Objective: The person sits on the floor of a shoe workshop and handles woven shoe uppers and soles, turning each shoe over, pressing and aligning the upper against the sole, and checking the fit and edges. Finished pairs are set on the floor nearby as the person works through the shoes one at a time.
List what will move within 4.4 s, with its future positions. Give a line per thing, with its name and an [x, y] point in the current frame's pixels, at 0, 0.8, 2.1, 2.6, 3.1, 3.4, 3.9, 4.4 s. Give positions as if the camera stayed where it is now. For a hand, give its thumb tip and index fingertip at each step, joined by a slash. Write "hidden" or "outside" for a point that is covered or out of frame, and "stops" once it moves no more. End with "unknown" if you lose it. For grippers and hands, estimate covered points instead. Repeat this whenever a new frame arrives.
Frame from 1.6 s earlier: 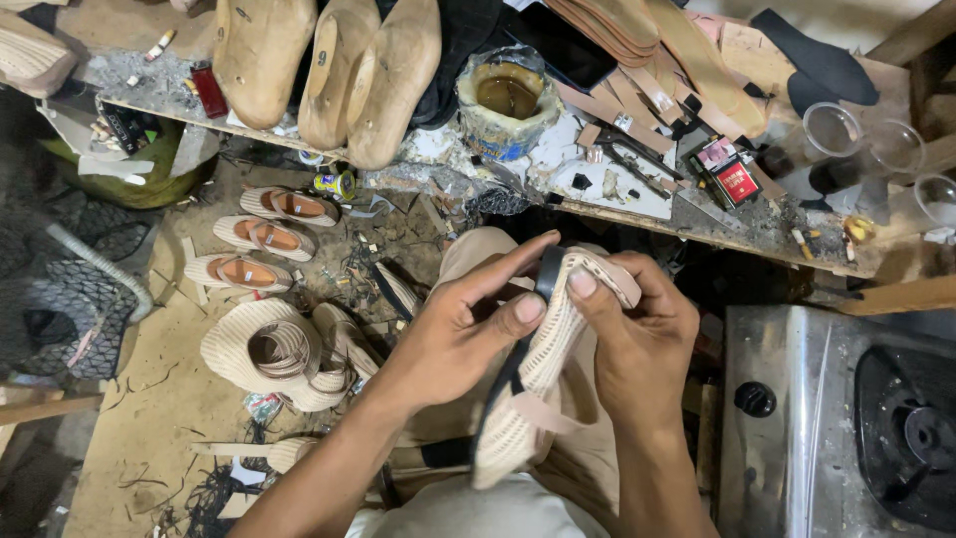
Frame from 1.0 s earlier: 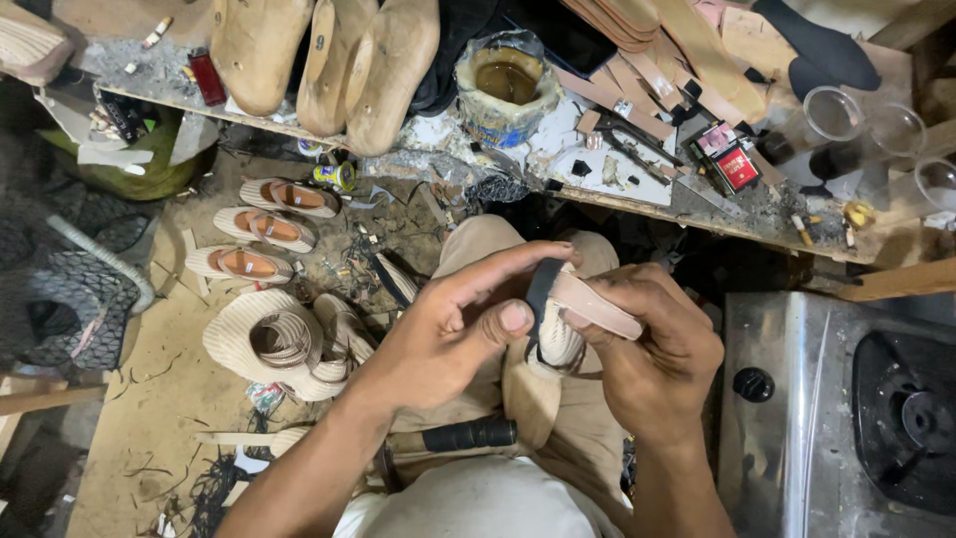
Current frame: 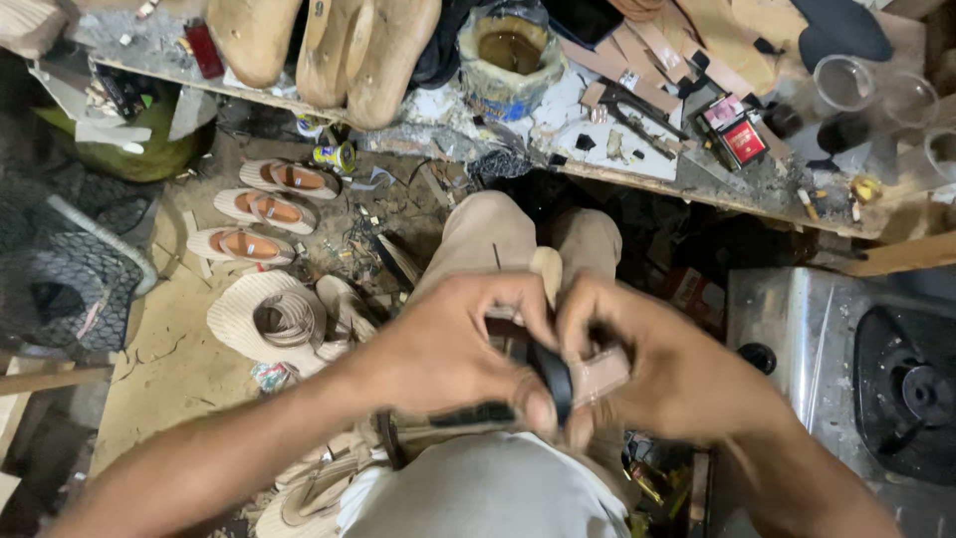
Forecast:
cream woven shoe with pink strap and black sole: [565, 381] [584, 284] [558, 283] [552, 306] [506, 315] [534, 325] [513, 324] [491, 235]
left hand: [552, 406]/[544, 346] [572, 334]/[578, 221] [559, 310]/[597, 254] [550, 288]/[578, 243] [514, 229]/[555, 136] [503, 223]/[533, 157] [486, 261]/[544, 282] [425, 172]/[522, 172]
right hand: [567, 423]/[581, 352] [614, 293]/[616, 243] [549, 336]/[593, 230] [562, 361]/[569, 257] [581, 280]/[575, 193] [605, 249]/[592, 199] [564, 245]/[608, 153] [604, 260]/[613, 193]

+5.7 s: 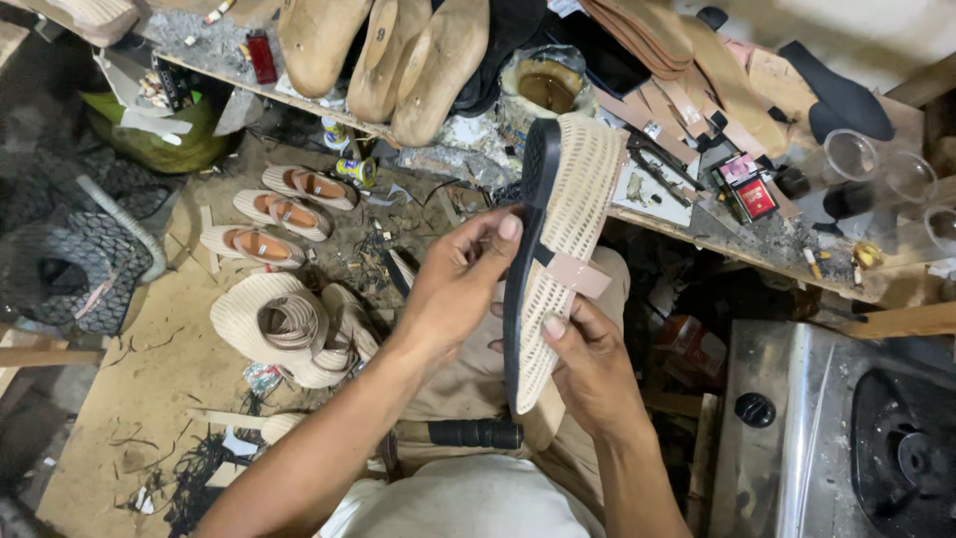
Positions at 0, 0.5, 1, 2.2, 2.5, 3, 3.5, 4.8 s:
cream woven shoe with pink strap and black sole: [556, 262] [566, 261] [556, 257] [567, 338] [617, 246] [634, 188] [626, 196] [456, 198]
left hand: [525, 239]/[530, 213] [531, 258]/[536, 216] [519, 237]/[505, 159] [543, 281]/[555, 213] [522, 278]/[558, 257] [554, 315]/[568, 228] [541, 305]/[553, 233] [367, 131]/[464, 124]
right hand: [550, 321]/[531, 296] [554, 326]/[540, 317] [542, 341]/[541, 334] [584, 297]/[585, 270] [589, 341]/[590, 344] [582, 319]/[578, 287] [575, 318]/[570, 291] [518, 392]/[545, 273]

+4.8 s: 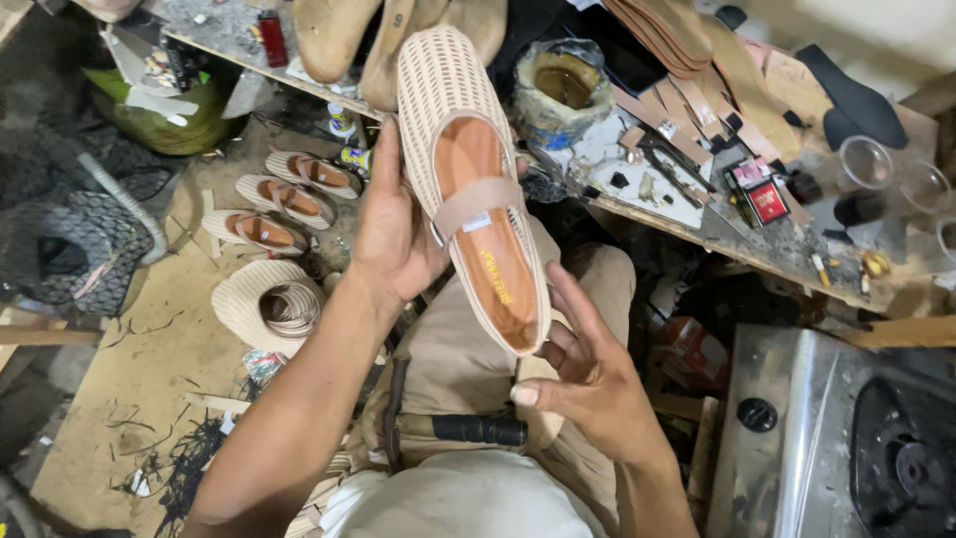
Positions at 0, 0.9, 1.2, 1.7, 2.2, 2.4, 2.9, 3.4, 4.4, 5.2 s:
cream woven shoe with pink strap and black sole: [471, 191] [469, 261] [502, 340] [357, 265] [319, 235] [322, 181] [321, 139] stops
wooden shoe last: [541, 392] [541, 392] [541, 392] [541, 392] [541, 392] [541, 392] [546, 341] [591, 348] [510, 236] [367, 41]
left hand: [383, 120]/[482, 116] [482, 262]/[471, 188] [492, 324]/[501, 242] [358, 299]/[366, 292] [341, 248]/[343, 247] [341, 183]/[353, 187] [388, 284]/[391, 283] [516, 385]/[553, 336] [511, 183]/[484, 155] [397, 158]/[348, 56]
right hand: [527, 389]/[557, 271] [561, 309]/[563, 253] [592, 245]/[592, 217] [572, 270]/[568, 256] [566, 320]/[566, 308] [562, 319]/[560, 304] [529, 347]/[551, 293] [568, 307]/[574, 275] [553, 322]/[544, 286] [535, 314]/[540, 279]

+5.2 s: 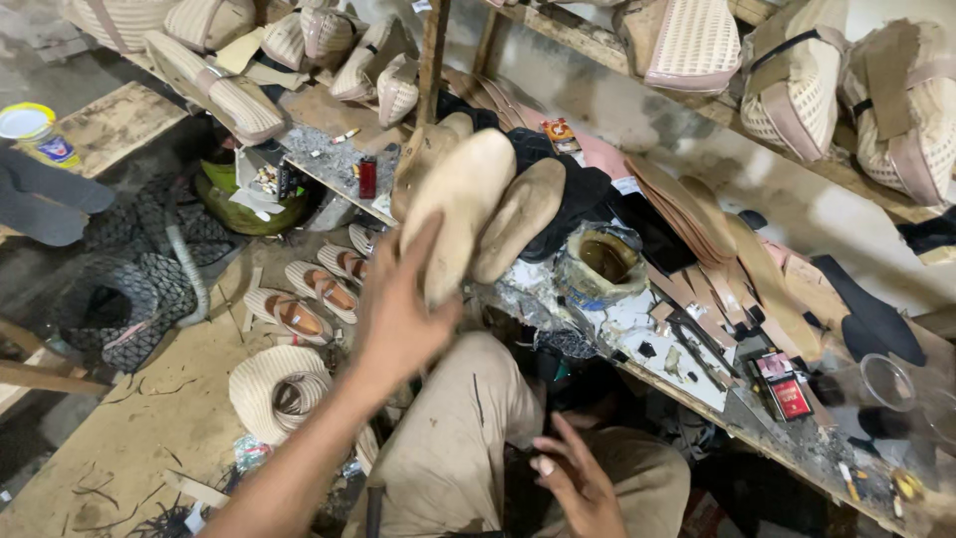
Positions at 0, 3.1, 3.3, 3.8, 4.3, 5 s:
wooden shoe last: [453, 209] [454, 162] stops
cream woven shoe with pink strap and black sole: hidden [411, 429] [390, 434] [456, 482] [476, 495] [474, 513]
wooden shoe last: hidden hidden hidden [522, 443] [536, 466] [549, 494]
left hand: [453, 301]/[435, 217] [424, 428]/[395, 399] [407, 439]/[378, 401] outside/[388, 494] [484, 397]/[506, 401] [570, 426]/[550, 414]

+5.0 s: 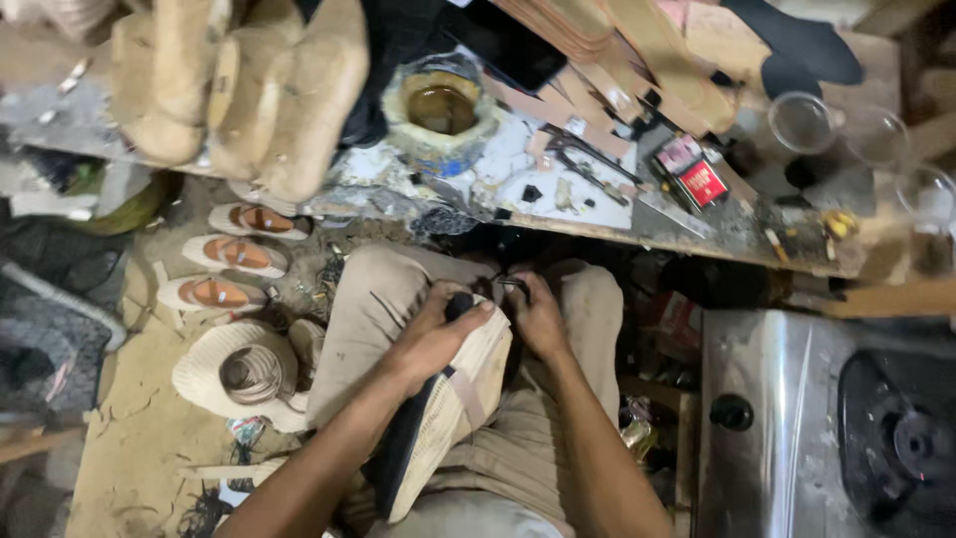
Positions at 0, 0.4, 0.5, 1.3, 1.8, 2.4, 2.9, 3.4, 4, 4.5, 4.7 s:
cream woven shoe with pink strap and black sole: [445, 407] [485, 371] [491, 370] [473, 364] [488, 366] [520, 361] [533, 372] [531, 364] [560, 326] stops
wooden shoe last: [487, 374] [494, 363] [495, 361] [507, 342] [520, 339] hidden hidden hidden hidden hidden hidden
left hand: [485, 305]/[470, 298] [514, 277]/[503, 269] [516, 273]/[504, 267] [490, 264]/[487, 261] [503, 259]/[487, 260] [523, 263]/[508, 258] [542, 316]/[526, 289] [547, 309]/[554, 288] [572, 285]/[526, 277] [508, 238]/[515, 263] [498, 242]/[488, 260]
right hand: [509, 281]/[510, 273] [532, 279]/[520, 267] [538, 276]/[523, 272] [525, 280]/[522, 283] [521, 280]/[523, 287] [534, 279]/[538, 282] [535, 305]/[528, 288] [543, 294]/[535, 278] [489, 283]/[492, 287] [508, 273]/[515, 267] [504, 277]/[512, 275]

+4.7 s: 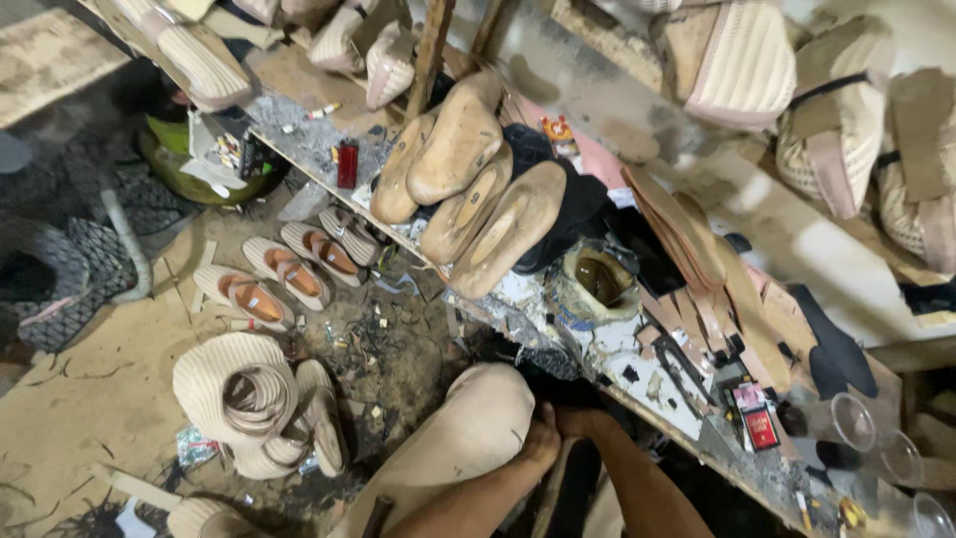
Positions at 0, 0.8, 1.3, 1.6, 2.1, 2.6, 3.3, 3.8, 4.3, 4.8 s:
cream woven shoe with pink strap and black sole: [350, 233] [350, 233] [350, 233] [350, 233] [350, 233] [350, 233] [552, 297] [476, 278] [509, 350] [544, 348]
cream woven shoe with pink strap and black sole: [575, 486] [556, 527] [547, 527] [546, 528] outside outside hidden hidden hidden hidden
left hand: [555, 385]/[529, 392] [568, 394]/[547, 405] [572, 394]/[553, 407] [572, 397]/[555, 400] [634, 449]/[628, 421] [601, 447]/[603, 433] [533, 430]/[550, 403] [450, 378]/[498, 360] [514, 386]/[555, 378] [497, 339]/[498, 284]
right hand: [536, 414]/[538, 414] [535, 418]/[535, 416] [534, 413]/[534, 410] [525, 406]/[524, 404] [604, 398]/[614, 375] outside outside outside outside/[586, 487] outside/[680, 493]

